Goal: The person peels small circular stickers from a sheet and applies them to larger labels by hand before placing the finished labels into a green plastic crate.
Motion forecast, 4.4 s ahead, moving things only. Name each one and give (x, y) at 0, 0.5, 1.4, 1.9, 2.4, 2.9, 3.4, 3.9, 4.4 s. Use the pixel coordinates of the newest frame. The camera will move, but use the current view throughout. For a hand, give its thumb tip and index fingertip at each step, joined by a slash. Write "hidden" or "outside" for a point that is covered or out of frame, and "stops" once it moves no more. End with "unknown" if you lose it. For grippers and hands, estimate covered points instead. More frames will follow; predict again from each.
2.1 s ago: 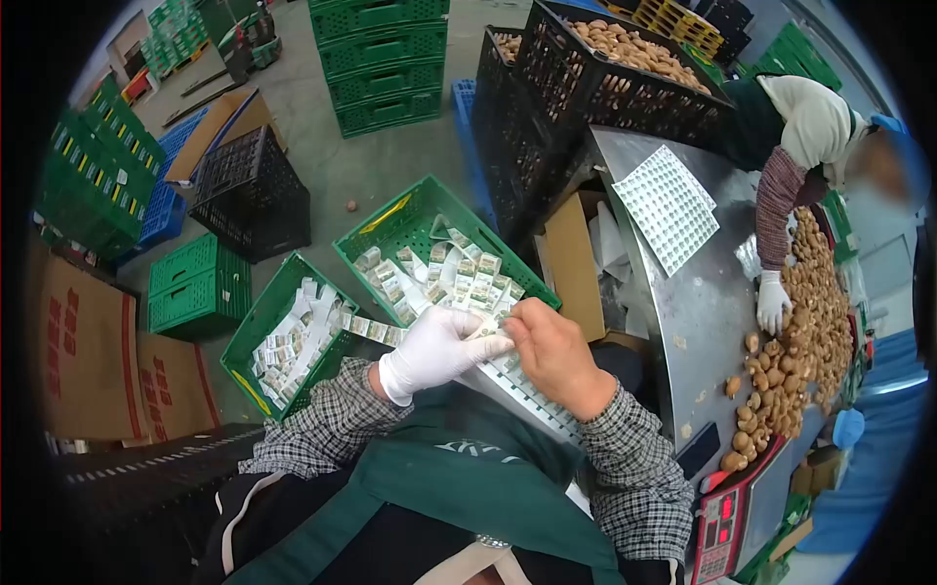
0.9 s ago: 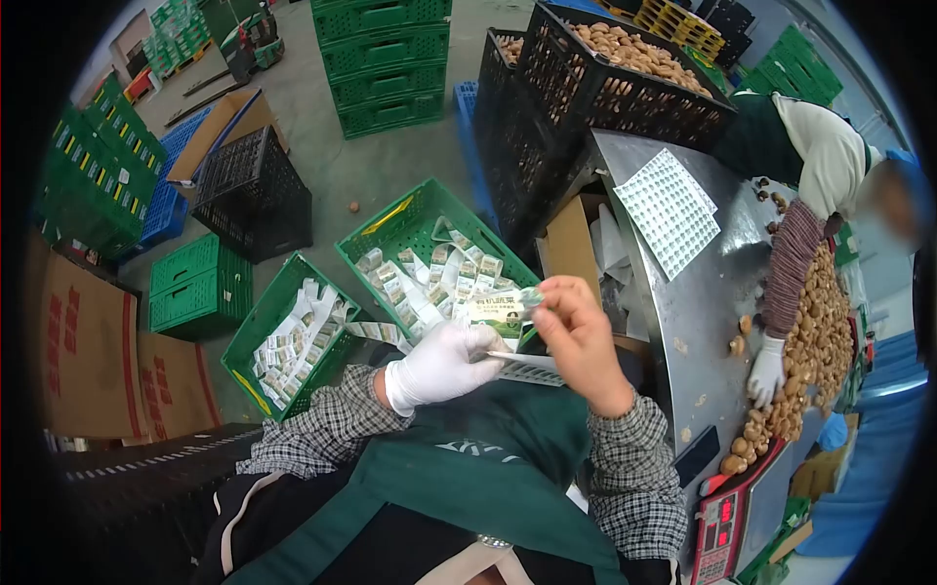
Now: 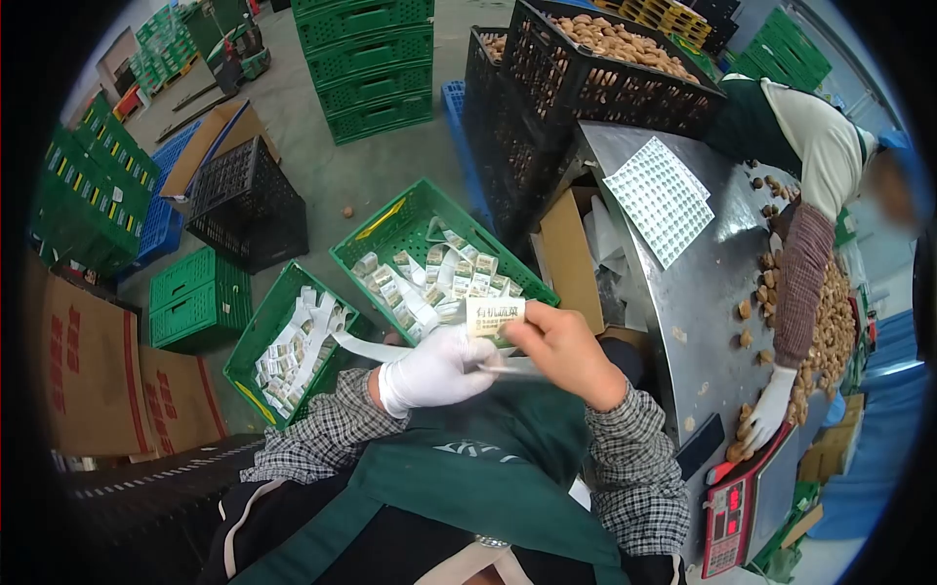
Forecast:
long strip of printed labels: (493, 319) (487, 323) (483, 307) (481, 292) (469, 293) (451, 273) (449, 282) stops
nearly empty white sticker sheet: (512, 369) (503, 371) (485, 381) (506, 376) (501, 388) (539, 354) (543, 346) (537, 367) (512, 371)
left hand: (490, 376)/(494, 373) (495, 372)/(500, 368) (482, 361)/(488, 353) (484, 326)/(480, 330) (467, 320)/(454, 328) (453, 296)/(459, 283) (459, 298)/(463, 301) (465, 308)/(465, 299) (460, 310)/(468, 300)
right hand: (513, 331)/(512, 327) (516, 321)/(512, 263) (511, 321)/(511, 308) (515, 357)/(519, 340) (525, 358)/(531, 361) (640, 312)/(648, 297) (643, 335)/(647, 335) (638, 323)/(638, 332) (597, 328)/(597, 293)

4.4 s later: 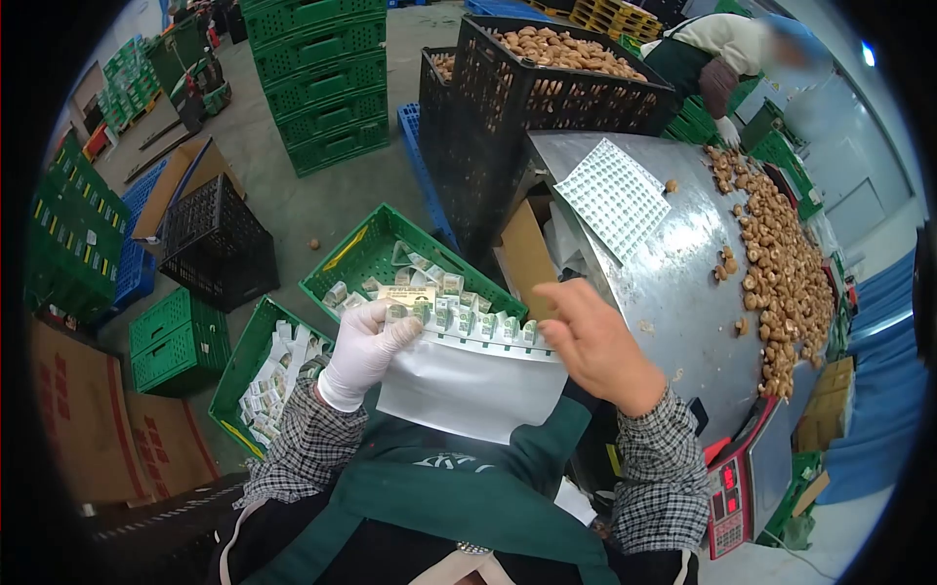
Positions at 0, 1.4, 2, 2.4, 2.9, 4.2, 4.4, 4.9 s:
long strip of printed labels: (406, 303) (469, 304) (463, 294) (449, 320) (468, 308) (446, 331) (460, 316) (444, 333)
nearly empty white sticker sheet: (473, 377) (499, 406) (499, 393) (496, 379) (485, 390) (478, 379) (491, 387) (485, 382)
left hand: (417, 324)/(424, 314) (463, 391)/(468, 388) (445, 373)/(453, 363) (462, 373)/(466, 366) (456, 400)/(465, 393) (455, 380)/(459, 376) (457, 391)/(462, 385) (455, 385)/(454, 380)
right hand: (546, 326)/(543, 294) (510, 274)/(520, 229) (488, 329)/(504, 265) (489, 325)/(488, 320) (498, 291)/(506, 249) (469, 323)/(465, 279) (481, 323)/(479, 315) (464, 309)/(484, 259)

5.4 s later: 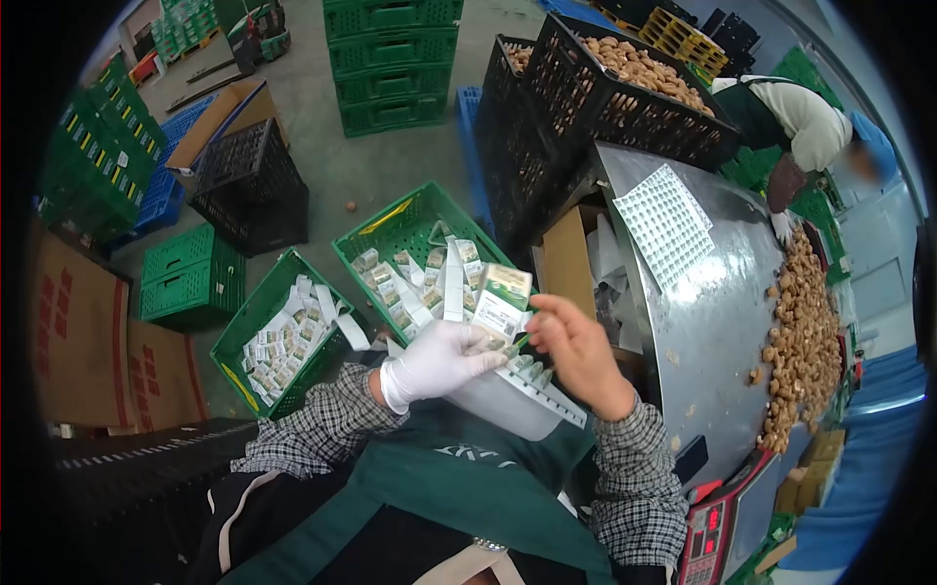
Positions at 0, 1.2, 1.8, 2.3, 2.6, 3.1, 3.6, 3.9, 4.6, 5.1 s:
long strip of printed labels: (501, 303) (488, 324) (501, 330) (537, 337) (534, 323) (524, 326) (505, 320) (507, 310) (503, 321) (492, 319)
nearly empty white sticker sheet: (520, 398) (519, 392) (528, 377) hidden hidden hidden hidden hidden hidden hidden
left hand: (501, 360)/(500, 354) (504, 358)/(505, 355) (489, 352)/(507, 349) (527, 355)/(550, 325) (531, 347)/(531, 288) (516, 332)/(499, 271) (492, 324)/(512, 319) (497, 329)/(515, 319) (494, 333)/(514, 331) (483, 318)/(505, 314)
right hand: (542, 323)/(533, 309) (525, 337)/(520, 331) (604, 299)/(594, 298) (620, 284)/(618, 272) (577, 274)/(594, 253) (557, 307)/(550, 273) (538, 328)/(547, 277) (526, 320)/(554, 268) (528, 314)/(545, 275) (497, 345)/(512, 340)

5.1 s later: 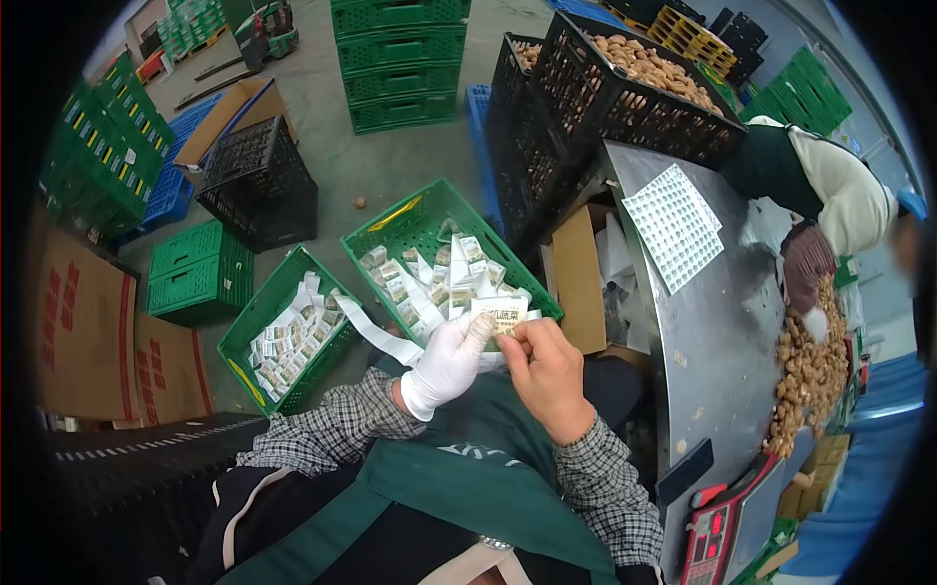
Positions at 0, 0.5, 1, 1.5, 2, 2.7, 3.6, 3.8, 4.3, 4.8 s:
long strip of printed labels: (498, 317) (532, 303) (494, 308) (393, 217) (423, 206) (451, 241) (494, 283) (486, 296) (498, 323) (476, 301)
nearly empty white sticker sheet: hidden hidden hidden (517, 289) (511, 298) (528, 259) (671, 235) (687, 233) (698, 261) (786, 275)
full sheet of round stickers: (672, 230) (672, 230) (672, 230) (672, 230) (672, 230) (672, 230) (674, 221) (677, 221) (710, 273) (738, 317)
left hand: (489, 317)/(512, 313) (501, 342)/(518, 341) (482, 313)/(500, 310) (386, 213)/(395, 204) (418, 216)/(421, 219) (449, 247)/(452, 251) (492, 286)/(500, 284) (485, 298)/(494, 294) (496, 323)/(506, 319) (476, 301)/(475, 269)
right hand: (503, 344)/(518, 339) (570, 276)/(572, 265) (514, 316)/(523, 276) (538, 277)/(536, 280) (501, 312)/(506, 315) (531, 275)/(528, 266) (662, 264)/(667, 263) (694, 264)/(699, 268) (699, 290)/(701, 301) (787, 288)/(777, 288)

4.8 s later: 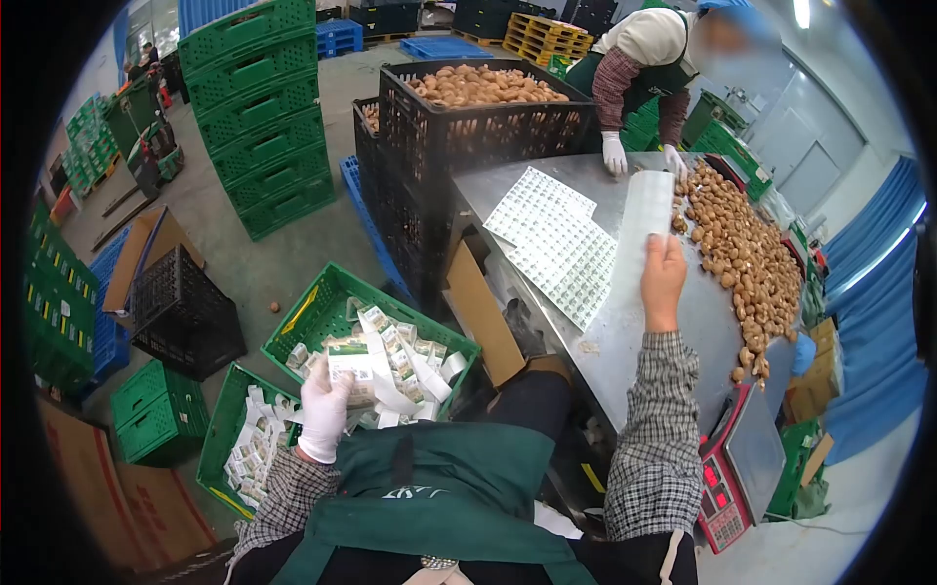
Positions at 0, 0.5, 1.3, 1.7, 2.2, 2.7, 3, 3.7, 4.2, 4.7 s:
long strip of printed labels: (351, 373) (358, 349) (267, 435) (263, 452) (267, 451) (238, 466) (240, 468) (248, 463) (239, 473) (227, 501)
nearly empty white sticker sheet: (644, 227) (431, 365) hidden hidden hidden hidden hidden hidden hidden hidden
full sheet of round stickers: (627, 285) (461, 329) (413, 401) (408, 419) (410, 419) (404, 393) (401, 389) (407, 388) (408, 392) (393, 394)
left hand: (350, 374)/(342, 346) (413, 435)/(389, 349) (374, 395)/(383, 378) (368, 413)/(372, 393) (364, 403)/(367, 394) (304, 375)/(311, 369) (294, 373)/(300, 368) (312, 383)/(317, 378) (309, 389)/(316, 383) (283, 397)/(289, 389)
right hand: (653, 237)/(646, 242) (445, 321)/(439, 318) (385, 373)/(391, 372) (375, 399)/(389, 409) (386, 392)/(397, 397) (455, 350)/(455, 344) (460, 359)/(456, 348) (475, 344)/(471, 345) (462, 339)/(461, 342) (439, 330)/(430, 337)

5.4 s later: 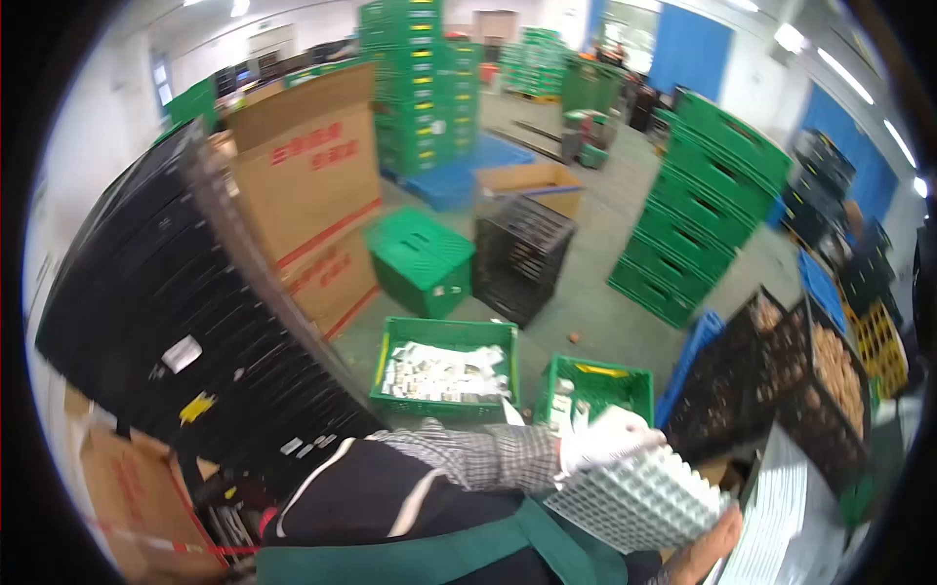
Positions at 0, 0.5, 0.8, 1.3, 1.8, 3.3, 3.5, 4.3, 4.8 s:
long strip of printed labels: (512, 414) (630, 485) (630, 508) (627, 507) (692, 473) (672, 500) (673, 496) (691, 497) (665, 502)
full sheet of round stickers: (638, 497) (681, 511) (689, 534) (683, 537) (684, 531) (656, 533) (657, 531) (635, 566) (653, 541)
left hand: (652, 439)/(644, 444) (667, 455)/(674, 450) (679, 462)/(680, 459) (679, 458)/(674, 465) (684, 482)/(684, 482) (652, 525)/(656, 525) (654, 525)/(658, 525) (634, 543)/(635, 545) (642, 530)/(645, 533)
right hand: (732, 504)/(722, 499) (723, 525)/(724, 521) (731, 540)/(735, 529) (730, 550)/(721, 555) (724, 541)/(741, 525) (678, 516)/(703, 487) (680, 513)/(713, 481) (717, 500)/(743, 479) (680, 511)/(681, 511)

